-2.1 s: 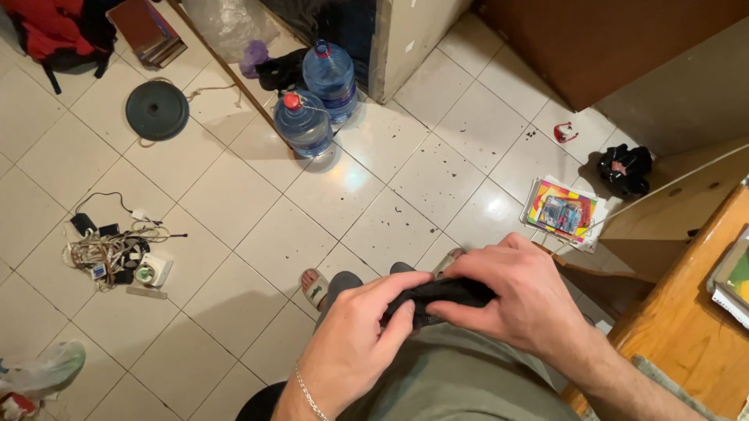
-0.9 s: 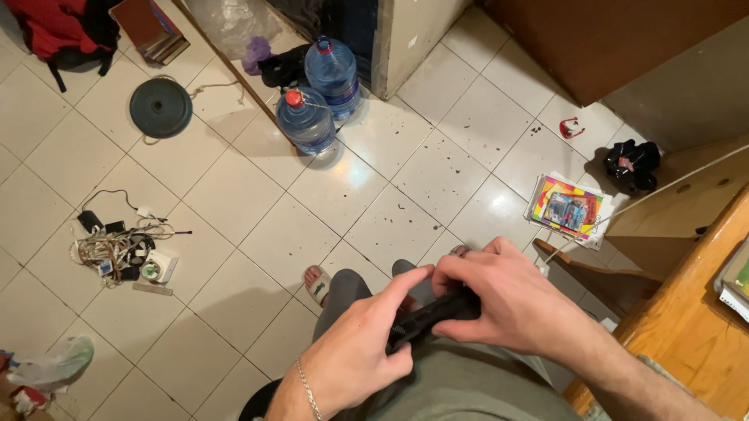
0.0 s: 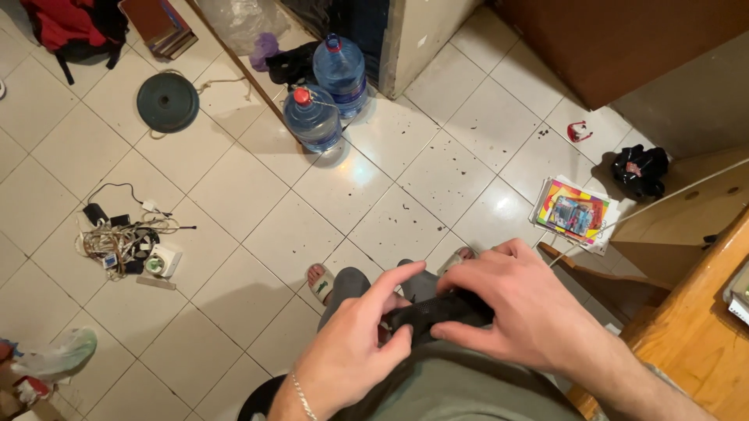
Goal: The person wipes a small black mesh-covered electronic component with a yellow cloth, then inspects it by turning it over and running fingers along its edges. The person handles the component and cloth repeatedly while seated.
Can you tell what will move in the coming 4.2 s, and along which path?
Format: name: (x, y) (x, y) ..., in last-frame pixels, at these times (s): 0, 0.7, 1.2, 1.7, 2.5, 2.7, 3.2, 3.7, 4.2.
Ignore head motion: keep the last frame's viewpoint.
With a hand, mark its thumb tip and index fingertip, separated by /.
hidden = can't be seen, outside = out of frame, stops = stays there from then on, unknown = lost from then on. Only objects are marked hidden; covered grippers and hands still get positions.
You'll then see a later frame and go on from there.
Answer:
black rectangular mesh-covered component: (435, 313) (430, 312) (426, 316) (435, 312) (440, 294) (447, 290) (450, 298) (446, 294) (444, 296)
left hand: (401, 330)/(424, 267) (403, 332)/(411, 273) (395, 338)/(406, 270) (391, 329)/(392, 260) (390, 295)/(407, 274) (399, 293)/(416, 274) (438, 314)/(416, 281) (432, 303)/(410, 281) (433, 309)/(412, 276)
right hand: (435, 330)/(446, 296) (421, 317)/(431, 295) (428, 314)/(420, 313) (441, 318)/(416, 308) (480, 275)/(467, 249) (475, 302)/(469, 269) (463, 304)/(459, 283) (461, 306)/(452, 283) (462, 304)/(446, 286)

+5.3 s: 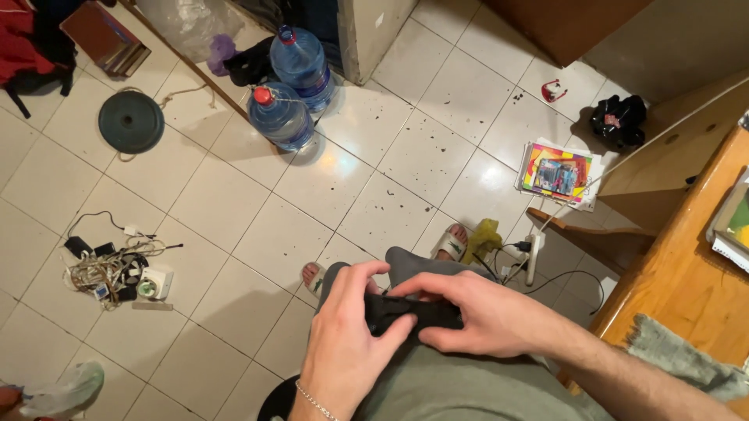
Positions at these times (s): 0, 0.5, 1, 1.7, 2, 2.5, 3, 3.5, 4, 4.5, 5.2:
black rectangular mesh-covered component: (405, 315) (406, 317) (401, 318) (420, 321) (429, 315) (426, 314) (428, 314) (428, 314) (429, 319) (435, 318) (448, 285)
left hand: (406, 322)/(388, 271) (404, 328)/(394, 278) (397, 333)/(393, 280) (423, 339)/(397, 310) (444, 324)/(427, 308) (448, 318)/(425, 307) (456, 324)/(432, 309) (451, 324)/(431, 304) (454, 315)/(435, 307) (458, 311)/(436, 309) (436, 287)/(445, 274)
right hand: (427, 331)/(389, 298) (428, 329)/(390, 298) (431, 329)/(393, 306) (473, 313)/(445, 296) (465, 315)/(442, 302) (464, 311)/(446, 301) (477, 317)/(447, 301) (478, 322)/(446, 294) (476, 323)/(451, 290) (470, 318)/(457, 323) (462, 305)/(454, 277)

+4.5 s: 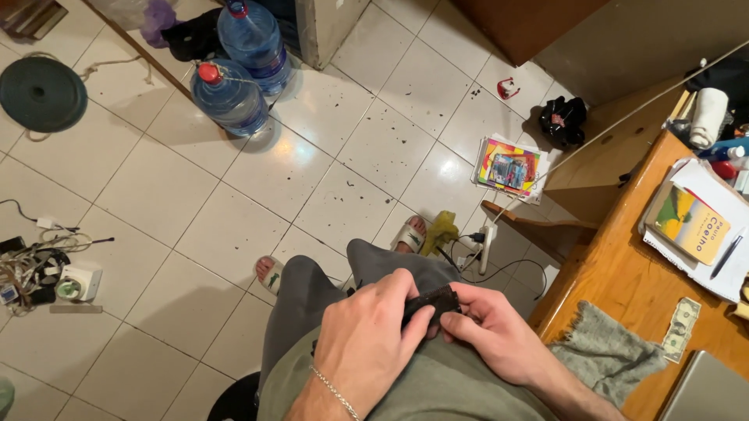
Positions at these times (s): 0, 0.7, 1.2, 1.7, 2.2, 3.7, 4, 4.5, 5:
black rectangular mesh-covered component: (404, 317) (418, 283) (424, 280) (428, 283) (408, 269) (425, 272) (429, 274) (435, 285) (436, 287)
left hand: (427, 310)/(404, 308) (407, 287)/(415, 272) (403, 294)/(413, 268) (410, 302)/(420, 276) (418, 308)/(396, 247) (418, 325)/(416, 243) (416, 321)/(422, 258) (420, 331)/(421, 284) (427, 319)/(418, 295)
right hand: (439, 316)/(426, 321) (432, 303)/(423, 274) (420, 301)/(413, 272) (422, 299)/(417, 269) (419, 319)/(409, 284) (426, 312)/(424, 282) (426, 311)/(427, 285) (448, 247)/(446, 214) (457, 236)/(442, 221)

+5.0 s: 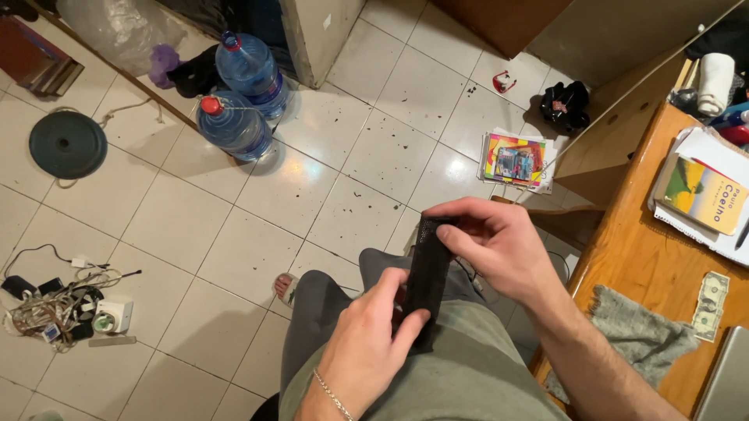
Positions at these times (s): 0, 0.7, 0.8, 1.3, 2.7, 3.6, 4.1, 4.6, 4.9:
black rectangular mesh-covered component: (427, 281) (409, 283) (416, 284) (403, 304) (411, 308) (421, 319) (400, 328) stops
left hand: (422, 313)/(412, 291) (394, 295)/(401, 281) (395, 297)/(400, 283) (405, 297)/(397, 291) (410, 294)/(395, 298) (426, 324)/(404, 309) (382, 339)/(395, 321) (382, 339)/(389, 319) (384, 333)/(367, 315)
right hand: (441, 229)/(426, 216) (443, 246)/(427, 215) (430, 253)/(423, 231) (431, 286)/(407, 271) (436, 291)/(409, 287) (436, 309)/(424, 303) (402, 327)/(397, 315) (402, 322)/(393, 313) (400, 322)/(393, 321)

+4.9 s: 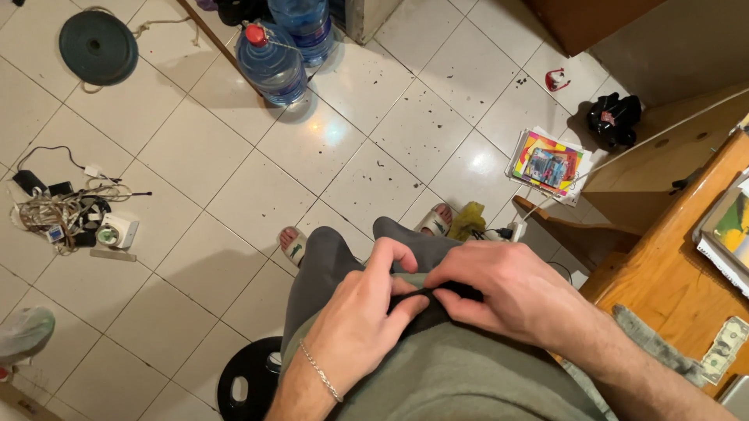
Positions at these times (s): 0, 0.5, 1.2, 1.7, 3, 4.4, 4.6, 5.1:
black rectangular mesh-covered component: (441, 298) (440, 300) (449, 291) (451, 287) (461, 302) (471, 340) (478, 347) (475, 342)
left hand: (420, 300)/(406, 278) (400, 308)/(411, 274) (407, 308)/(413, 250) (406, 303)/(412, 238) (404, 308)/(409, 238) (407, 330)/(398, 236) (412, 339)/(400, 239) (408, 339)/(399, 236)
right hand: (440, 293)/(431, 290) (432, 300)/(422, 282) (428, 297)/(422, 287) (429, 297)/(422, 287) (426, 297)/(418, 293) (427, 325)/(427, 322) (419, 322)/(433, 325) (414, 323)/(429, 322)

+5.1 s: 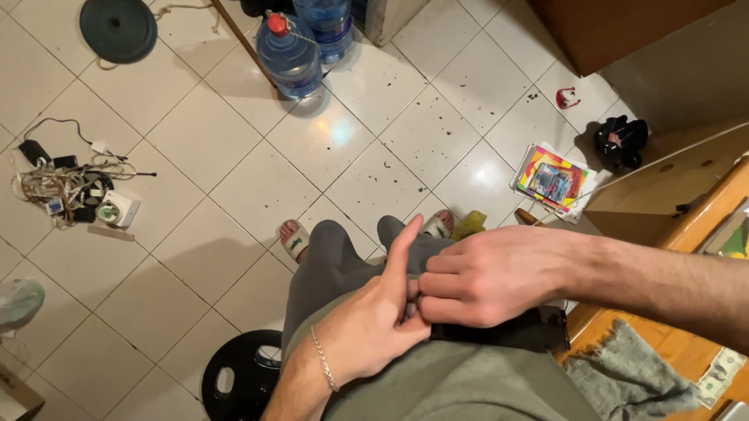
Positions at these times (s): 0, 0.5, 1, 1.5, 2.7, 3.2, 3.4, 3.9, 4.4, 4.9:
black rectangular mesh-covered component: (491, 324) (479, 295) (473, 282) (473, 277) (471, 244) (479, 240) (477, 241) (458, 225) (450, 221) (466, 205)
left hand: (422, 317)/(419, 216) (416, 287)/(413, 207) (420, 280)/(425, 214) (419, 278)/(419, 198) (413, 253)/(403, 165) (431, 248)/(405, 168) (424, 246)/(400, 171) (418, 238)/(397, 171) (418, 222)/(419, 207) (409, 222)/(406, 157)
right hand: (431, 301)/(445, 302) (441, 288)/(434, 272) (436, 273)/(430, 266) (436, 267)/(428, 261) (451, 243)/(434, 219) (510, 234)/(476, 221) (512, 239)/(477, 215) (510, 227)/(489, 185) (517, 209)/(483, 185) (530, 195)/(504, 166)

